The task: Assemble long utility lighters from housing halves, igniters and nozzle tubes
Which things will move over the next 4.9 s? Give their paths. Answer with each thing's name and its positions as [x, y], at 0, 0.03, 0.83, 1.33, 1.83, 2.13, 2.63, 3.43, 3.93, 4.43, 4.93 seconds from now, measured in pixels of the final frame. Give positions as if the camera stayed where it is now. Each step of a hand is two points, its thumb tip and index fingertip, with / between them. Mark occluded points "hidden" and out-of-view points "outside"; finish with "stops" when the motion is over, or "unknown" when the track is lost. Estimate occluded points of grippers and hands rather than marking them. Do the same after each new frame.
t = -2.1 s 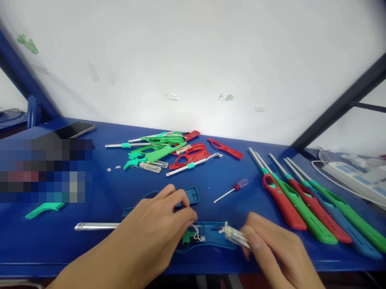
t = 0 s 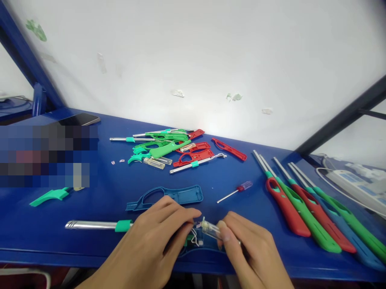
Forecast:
left hand: [184, 218]/[202, 216] [183, 218]/[202, 215] [182, 221]/[202, 214] [182, 222]/[201, 211] [186, 218]/[200, 222] [181, 219]/[198, 228] [183, 222]/[199, 230] [184, 225]/[201, 232] [179, 224]/[198, 215] [169, 232]/[186, 223] [172, 238]/[185, 221]
right hand: [220, 225]/[225, 255] [220, 225]/[224, 254] [223, 231]/[207, 226] [224, 229]/[207, 227] [226, 227]/[209, 225] [227, 229]/[210, 226] [227, 230]/[210, 227] [225, 232]/[211, 225] [225, 228]/[214, 239] [224, 222]/[218, 225] [223, 221]/[219, 231]

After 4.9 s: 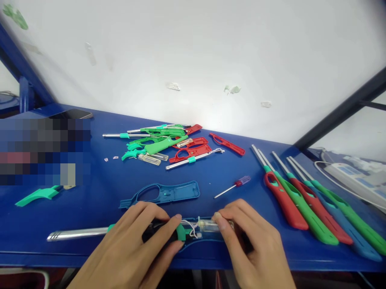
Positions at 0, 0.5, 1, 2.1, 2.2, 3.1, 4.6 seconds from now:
blue lighter body with metal nozzle tube: [180, 234] [180, 235] [181, 236] [177, 231] [177, 230] [181, 234] [169, 243]
clear fuel tank: [211, 226] [212, 226] [210, 224] [207, 226] [207, 224] [207, 224] [203, 228]
left hand: [167, 235]/[181, 218] [171, 238]/[181, 218] [173, 238]/[186, 217] [158, 242]/[193, 228] [158, 241]/[193, 228] [171, 235]/[189, 215] [141, 200]/[150, 186]
right hand: [220, 216]/[215, 227] [222, 214]/[214, 223] [221, 214]/[213, 220] [216, 214]/[211, 220] [216, 214]/[210, 220] [215, 210]/[210, 220] [210, 215]/[192, 202]

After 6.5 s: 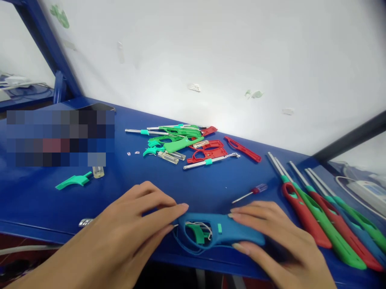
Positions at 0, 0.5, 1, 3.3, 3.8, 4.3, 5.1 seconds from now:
blue lighter body with metal nozzle tube: [188, 241] [188, 241] [189, 237] [184, 236] [184, 235] [187, 225] [189, 226]
blue housing half: [212, 226] [212, 233] [210, 231] [205, 234] [206, 232] [210, 229] [210, 226]
left hand: [158, 221]/[189, 211] [153, 224]/[185, 223] [155, 222]/[178, 219] unknown
right hand: [237, 238]/[232, 222] [231, 241]/[227, 225] [230, 245]/[226, 224] [230, 247]/[219, 228] [230, 242]/[219, 226] [230, 237]/[219, 222] [224, 243]/[218, 214]

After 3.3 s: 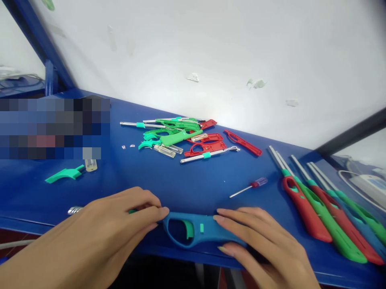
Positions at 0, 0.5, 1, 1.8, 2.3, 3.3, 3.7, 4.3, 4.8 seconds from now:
blue lighter body with metal nozzle tube: [179, 230] [179, 228] [182, 218] [183, 219] [182, 221] [190, 234] [190, 236] [188, 232] [187, 226]
blue housing half: [201, 227] [202, 225] [206, 221] [205, 218] [204, 222] [205, 237] [204, 239] [203, 234] [211, 231]
right hand: [226, 240]/[215, 221] [226, 235]/[215, 220] [226, 231]/[215, 215] [220, 236]/[215, 208] [227, 235]/[223, 219] [223, 246]/[216, 228] [215, 246]/[210, 228] [214, 241]/[209, 227] [216, 234]/[214, 225]

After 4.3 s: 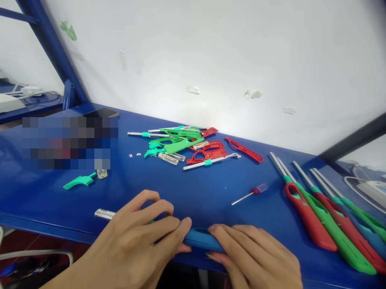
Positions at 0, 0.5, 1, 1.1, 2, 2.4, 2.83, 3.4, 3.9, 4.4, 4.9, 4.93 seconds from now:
blue lighter body with metal nozzle tube: [192, 238] [190, 233] [191, 235] [192, 236] [192, 239] [189, 234] [193, 240] [178, 205] [179, 209] stops
blue housing half: [206, 241] [213, 240] [217, 242] [217, 243] [214, 244] [214, 241] [213, 245] [203, 214] [208, 220] stops
small purple-handled screwdriver: [253, 193] [253, 193] [253, 193] [253, 193] [253, 193] [253, 193] [253, 193] [253, 193] [260, 204] [265, 205] [265, 208] [265, 209]
left hand: [190, 236]/[197, 230] [157, 229]/[184, 222] [147, 233]/[184, 227] [147, 232]/[185, 227] [185, 235]/[191, 234] [160, 226]/[183, 221] [177, 231]/[193, 233] [160, 205]/[182, 206] [120, 154]/[130, 151] [150, 159]/[149, 155] [153, 161]/[151, 155] [153, 161]/[150, 156]
right hand: [216, 245]/[211, 233] [219, 239]/[216, 230] [224, 243]/[218, 234] [224, 241]/[218, 234] [217, 243]/[214, 234] [218, 242]/[213, 232] [216, 246]/[214, 235] [266, 196]/[253, 183] [247, 190]/[258, 198] [255, 191]/[262, 197] stops

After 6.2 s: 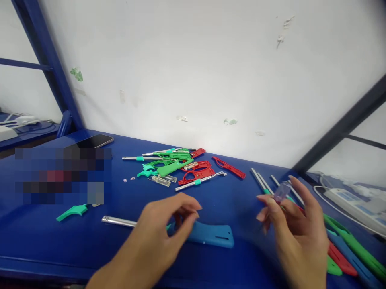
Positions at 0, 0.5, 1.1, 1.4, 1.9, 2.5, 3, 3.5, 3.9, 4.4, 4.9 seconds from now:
blue housing half: [205, 234] [205, 234] [195, 224] [194, 224] [193, 226] [192, 226] [188, 227] [189, 226] stops
small purple-handled screwdriver: [277, 200] [307, 227] [285, 222] [280, 219] [264, 213] [259, 213] [252, 211] [252, 207] [253, 211] stops
left hand: [192, 210]/[200, 213] [228, 225]/[235, 229] [225, 222]/[241, 216] [224, 225]/[242, 213] [219, 225]/[242, 221] [223, 227]/[241, 213] [213, 241]/[229, 207] [218, 237]/[237, 231] [219, 235]/[237, 234] [221, 232]/[238, 236] [218, 230]/[233, 235]
right hand: [268, 197]/[288, 177] [284, 217]/[336, 226] [265, 217]/[312, 213] [261, 218]/[300, 209] [251, 216]/[278, 199] [244, 214]/[267, 196] [258, 206]/[256, 191] [247, 206]/[252, 197] [243, 209]/[249, 194] [251, 205]/[252, 188] [247, 208]/[252, 197]

